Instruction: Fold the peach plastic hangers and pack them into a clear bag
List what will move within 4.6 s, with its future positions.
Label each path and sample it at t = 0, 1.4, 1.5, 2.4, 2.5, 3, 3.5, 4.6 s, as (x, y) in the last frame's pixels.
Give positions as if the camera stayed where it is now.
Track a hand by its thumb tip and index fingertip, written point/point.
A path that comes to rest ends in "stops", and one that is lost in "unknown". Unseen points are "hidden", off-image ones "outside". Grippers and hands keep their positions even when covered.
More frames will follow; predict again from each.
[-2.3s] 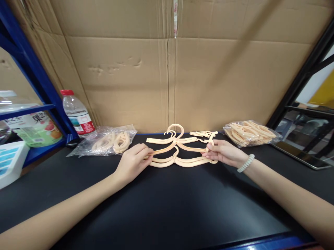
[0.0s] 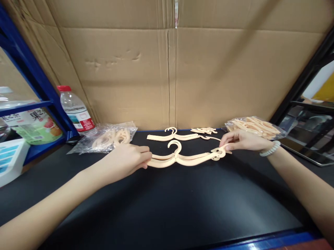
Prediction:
peach hooked hanger extension: (223, 148) (219, 149) (213, 141) stops
left hand: (149, 162)/(142, 167) (150, 161)/(153, 160) (165, 178)/(170, 161) (175, 191)/(173, 162) (175, 188)/(174, 161) (173, 185)/(172, 159) (171, 185)/(170, 158) (174, 200)/(186, 179)
right hand: (224, 150)/(222, 151) (219, 151)/(216, 151) (213, 151)/(205, 148) (189, 180)/(185, 152) (190, 179)/(185, 152) (190, 171)/(183, 152) (193, 169)/(183, 165) (191, 180)/(186, 182)

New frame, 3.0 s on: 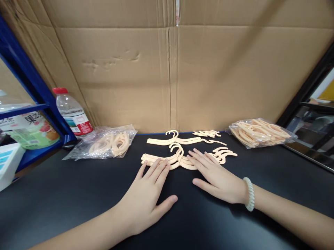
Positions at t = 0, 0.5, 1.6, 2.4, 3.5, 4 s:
left hand: (175, 197)/(174, 166) (173, 197)/(172, 166) (176, 217)/(190, 191) (176, 211)/(189, 191) stops
right hand: (194, 181)/(186, 158) (197, 179)/(186, 173) (195, 193)/(189, 194) (197, 196)/(188, 194) (199, 177)/(194, 178) (199, 177)/(193, 178)

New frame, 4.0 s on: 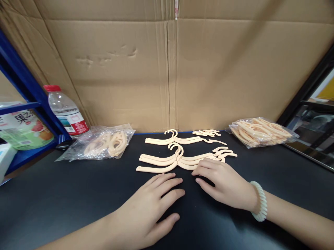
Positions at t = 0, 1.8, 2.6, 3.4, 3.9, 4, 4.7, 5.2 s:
peach plastic hanger: (173, 139) (173, 139) (173, 139) (173, 139) (173, 139) (173, 139) (167, 130) (170, 145)
peach hooked hanger extension: (213, 141) (213, 141) (213, 141) (213, 141) (213, 141) (213, 140) (217, 131) (214, 144)
left hand: (174, 215)/(188, 196) outside (170, 226)/(179, 237) (156, 145)/(158, 143) (160, 144)/(162, 145) (161, 144)/(162, 145) (157, 146)/(156, 146) (156, 166)/(158, 163)
right hand: (199, 178)/(193, 179) (199, 175)/(191, 177) (202, 185)/(201, 192) (218, 132)/(214, 132) (210, 134)/(206, 133) (208, 136)/(207, 137) (216, 129)/(214, 132) (218, 142)/(211, 143)

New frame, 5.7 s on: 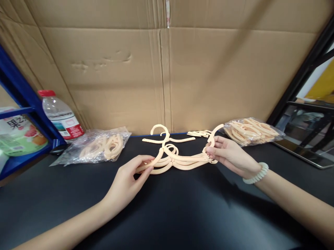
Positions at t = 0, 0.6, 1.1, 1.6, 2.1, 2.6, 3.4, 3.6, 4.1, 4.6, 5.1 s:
peach plastic hanger: (163, 148) (163, 150) (164, 155) (164, 155) (166, 157) (165, 153) (161, 145) (167, 156) (172, 156) stops
peach hooked hanger extension: (212, 136) (207, 143) (205, 147) (206, 148) (206, 147) (208, 146) (219, 141) (218, 149) (217, 149) stops
left hand: (153, 166)/(155, 161) (152, 167)/(154, 162) (152, 168)/(155, 164) (153, 168)/(155, 164) (153, 169)/(156, 165) (153, 169)/(157, 164) (149, 165)/(150, 162) (148, 171)/(150, 170) (153, 177)/(154, 180) (151, 174)/(155, 174) (155, 181)/(159, 181)
right hand: (206, 150)/(209, 146) (206, 152)/(210, 154) (203, 155)/(208, 157) (203, 156)/(209, 159) (201, 157)/(210, 158) (198, 158)/(208, 159) (216, 140)/(211, 140) (219, 150)/(214, 150) (218, 162)/(219, 160) (217, 155)/(216, 156) (205, 162)/(207, 167)

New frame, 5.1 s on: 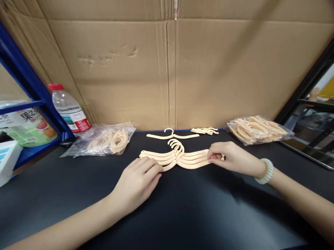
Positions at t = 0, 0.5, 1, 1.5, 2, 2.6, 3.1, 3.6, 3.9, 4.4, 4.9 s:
left hand: (159, 175)/(163, 175) (172, 203)/(180, 185) (172, 203)/(181, 186) (172, 204)/(183, 190) (173, 204)/(183, 193) (169, 196)/(176, 197) (164, 194)/(171, 202) (164, 193)/(172, 199) (164, 191)/(169, 200) (164, 192)/(172, 198) (163, 193)/(166, 204)
right hand: (209, 158)/(210, 163) (202, 174)/(202, 179) (199, 180)/(197, 183) (196, 189)/(191, 189) (197, 190)/(192, 190) (197, 189)/(192, 190) (197, 189)/(193, 191) (197, 188)/(193, 190) (198, 186)/(198, 192) (201, 187)/(206, 195) (198, 190)/(204, 195)

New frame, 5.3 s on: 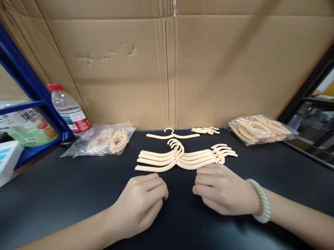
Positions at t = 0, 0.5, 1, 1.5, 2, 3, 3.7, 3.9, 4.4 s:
peach plastic hanger: (173, 135) (173, 135) (173, 135) (172, 136) (173, 135) (175, 142) (174, 142) (172, 149) (174, 151)
peach hooked hanger extension: hidden hidden hidden hidden (219, 131) (209, 133) (223, 134) (221, 135) (217, 140)
left hand: (160, 193)/(164, 205) (165, 189)/(163, 197) (150, 150)/(153, 151) (157, 140)/(161, 136) (162, 138)/(162, 135) (157, 162)/(162, 157) (156, 161)/(160, 158) stops
right hand: (200, 191)/(202, 197) (197, 180)/(199, 184) (227, 128)/(222, 131) (219, 136)/(213, 136) (220, 134)/(218, 136) (214, 136)/(215, 140) (212, 146)/(213, 143) (213, 146)/(215, 148) (211, 150)/(214, 152)

